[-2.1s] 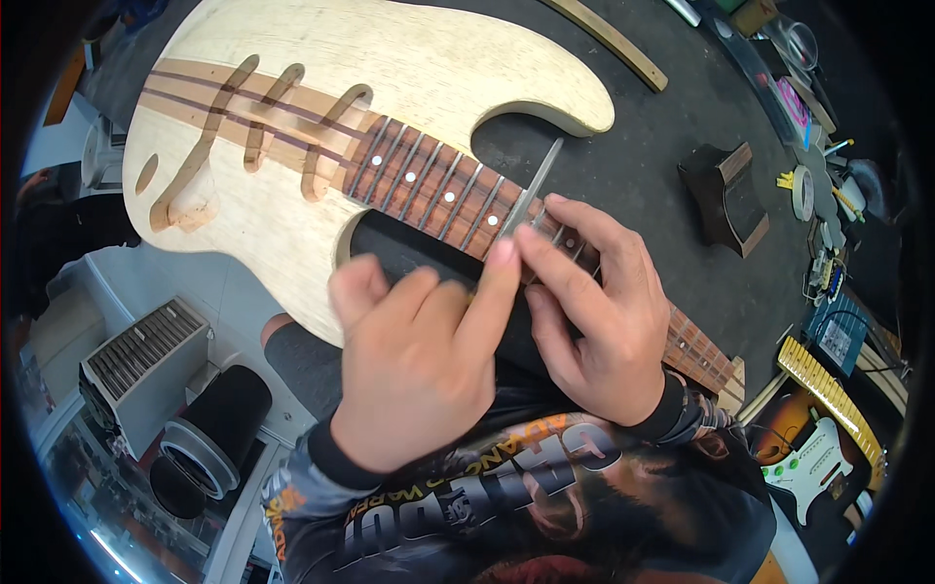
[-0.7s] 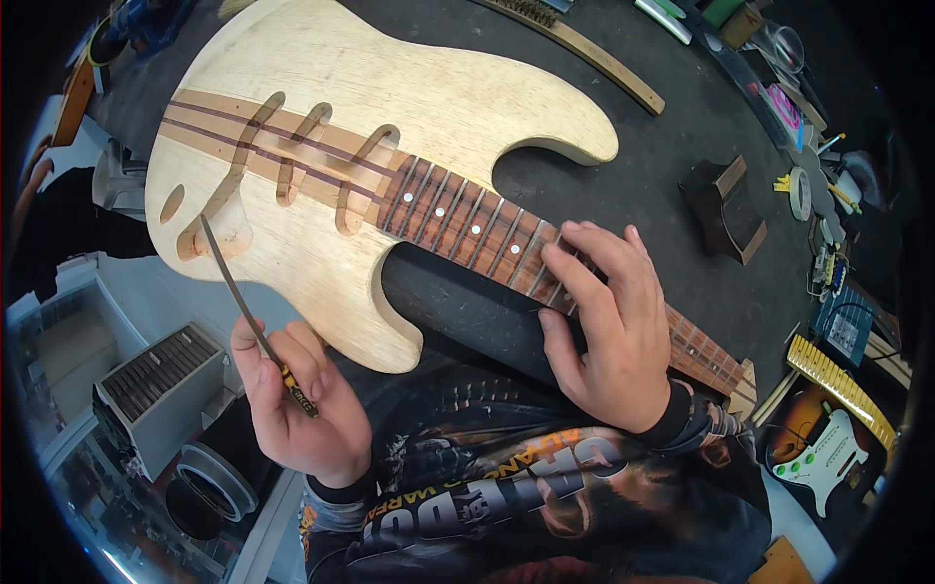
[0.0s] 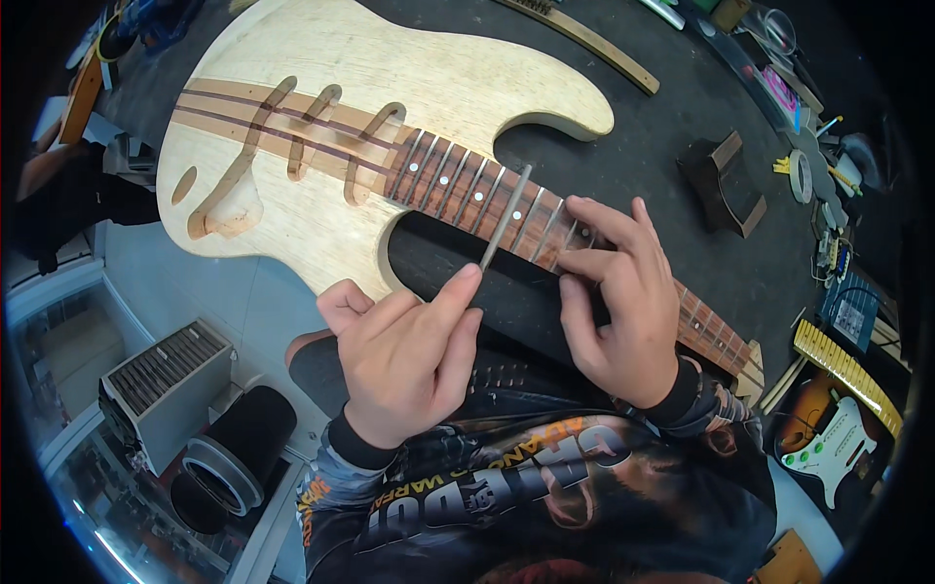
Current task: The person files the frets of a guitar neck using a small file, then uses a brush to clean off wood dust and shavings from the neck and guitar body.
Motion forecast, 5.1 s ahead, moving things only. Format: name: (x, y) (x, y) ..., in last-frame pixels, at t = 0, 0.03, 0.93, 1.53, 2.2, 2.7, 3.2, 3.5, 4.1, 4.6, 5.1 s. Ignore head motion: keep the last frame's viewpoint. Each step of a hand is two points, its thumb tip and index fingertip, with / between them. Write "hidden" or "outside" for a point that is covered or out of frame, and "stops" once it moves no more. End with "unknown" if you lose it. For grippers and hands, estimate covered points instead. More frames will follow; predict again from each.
small metal needle file: (500, 229) (499, 229) (525, 255) (517, 268) (532, 244) (526, 257) (537, 220) (532, 242) (515, 219) (527, 221) (507, 254)
left hand: (463, 317)/(473, 266) (463, 315)/(475, 264) (474, 343)/(496, 283) (470, 347)/(496, 290) (486, 330)/(510, 271) (484, 336)/(507, 278) (486, 299)/(516, 257) (489, 324)/(512, 266) (471, 305)/(490, 249) (479, 313)/(506, 250) (465, 337)/(490, 278)
right hand: (572, 279)/(560, 239) (572, 278)/(562, 239) (579, 291)/(546, 256) (575, 292)/(544, 258) (576, 290)/(547, 260) (567, 283)/(567, 267) (568, 276)/(573, 269) (566, 279)/(573, 268) (562, 285)/(554, 233) stops

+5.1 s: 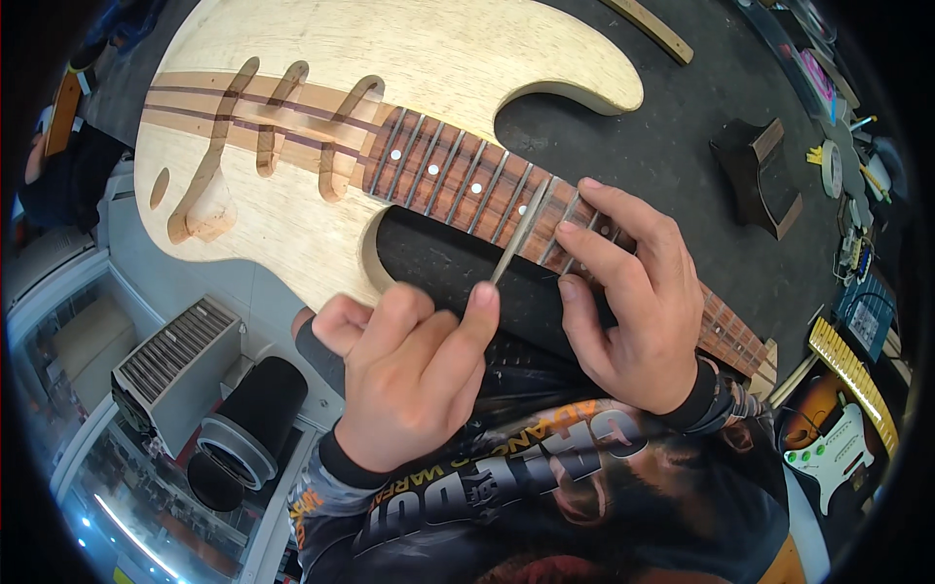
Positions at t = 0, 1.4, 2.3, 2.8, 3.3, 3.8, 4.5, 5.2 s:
small metal needle file: (514, 242) (522, 226) (521, 242) (543, 185) (515, 246) (528, 214) (525, 217) (539, 202)
left hand: (468, 333)/(494, 273) (468, 313)/(499, 266) (475, 338)/(499, 283) (491, 290)/(520, 227) (466, 320)/(497, 281) (479, 314)/(505, 251) (474, 319)/(500, 258) (479, 309)/(512, 249)
right hand: (577, 276)/(567, 225) (584, 277)/(542, 213) unknown

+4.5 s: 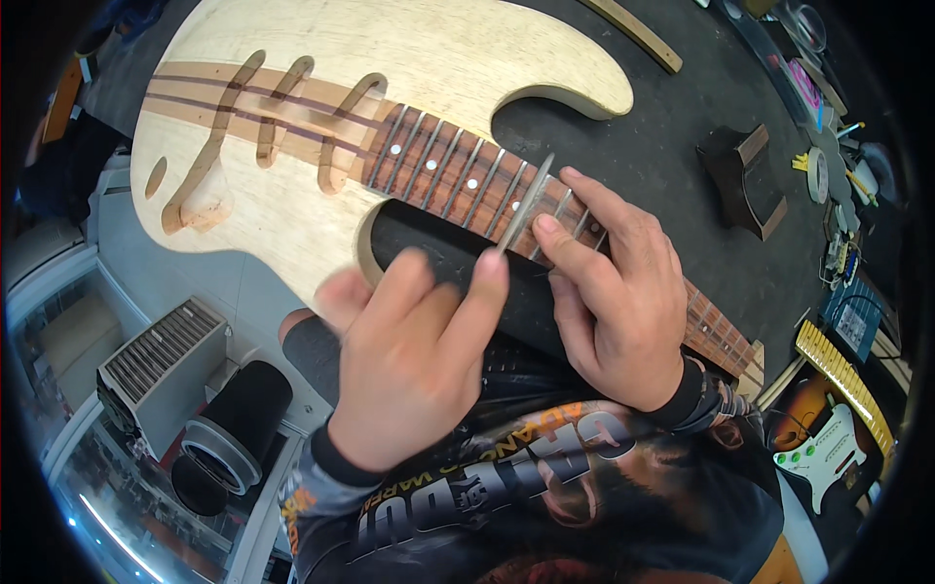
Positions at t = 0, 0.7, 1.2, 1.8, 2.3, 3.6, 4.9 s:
small metal needle file: (520, 215) (534, 200) (497, 266) (522, 226) (522, 189) (516, 235) (541, 181)
left hand: (467, 314)/(495, 253) (472, 305)/(506, 246) (444, 361)/(468, 304) (466, 321)/(496, 261) (467, 290)/(495, 231) (463, 327)/(492, 269) (483, 280)/(514, 219)

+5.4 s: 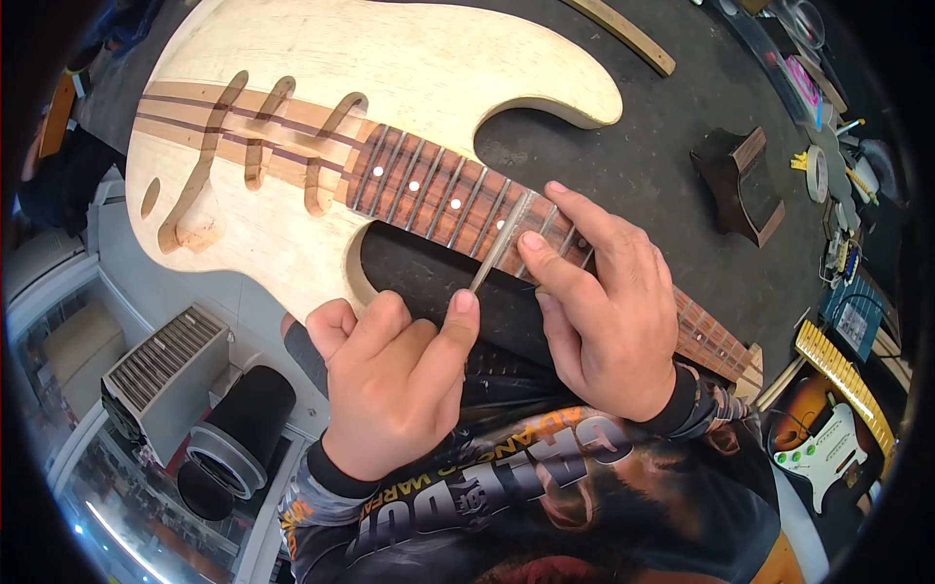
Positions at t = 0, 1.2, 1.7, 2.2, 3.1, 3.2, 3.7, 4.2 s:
small metal needle file: (492, 254) (493, 255) (512, 189) (193, 336) (263, 277) (264, 274) (265, 293) (269, 272)
left hand: (441, 346)/(466, 290) (449, 342)/(465, 297) (454, 292)/(476, 239) (177, 336)/(166, 322) (268, 280)/(268, 276) (270, 277)/(270, 273) (267, 296)/(265, 292) (273, 276)/(272, 273)
right hand: (556, 286)/(527, 229) (556, 283)/(530, 227) (563, 279)/(529, 225) (564, 266)/(562, 185) (520, 159)/(565, 160) outside outside unknown

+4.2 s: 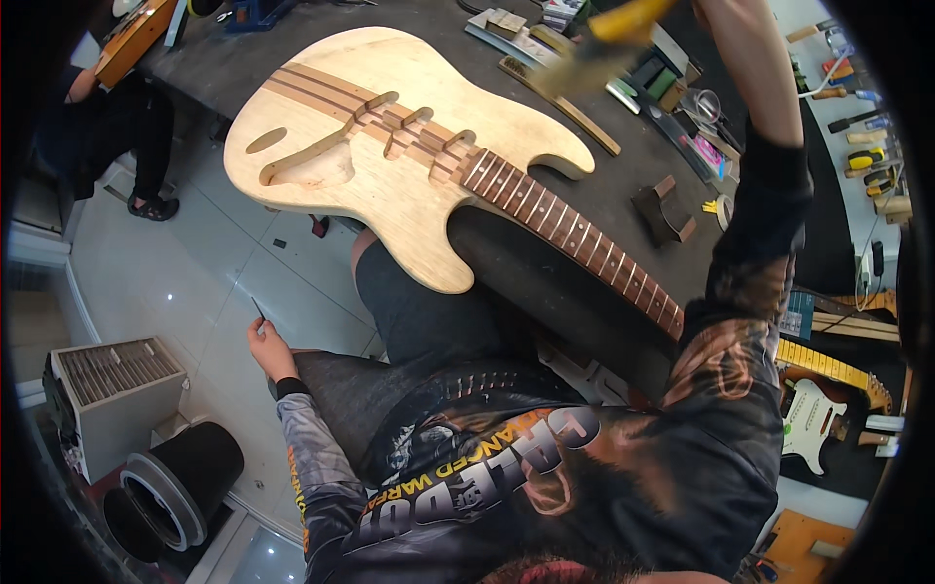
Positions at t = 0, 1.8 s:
right hand: outside (584, 78)/(601, 96)

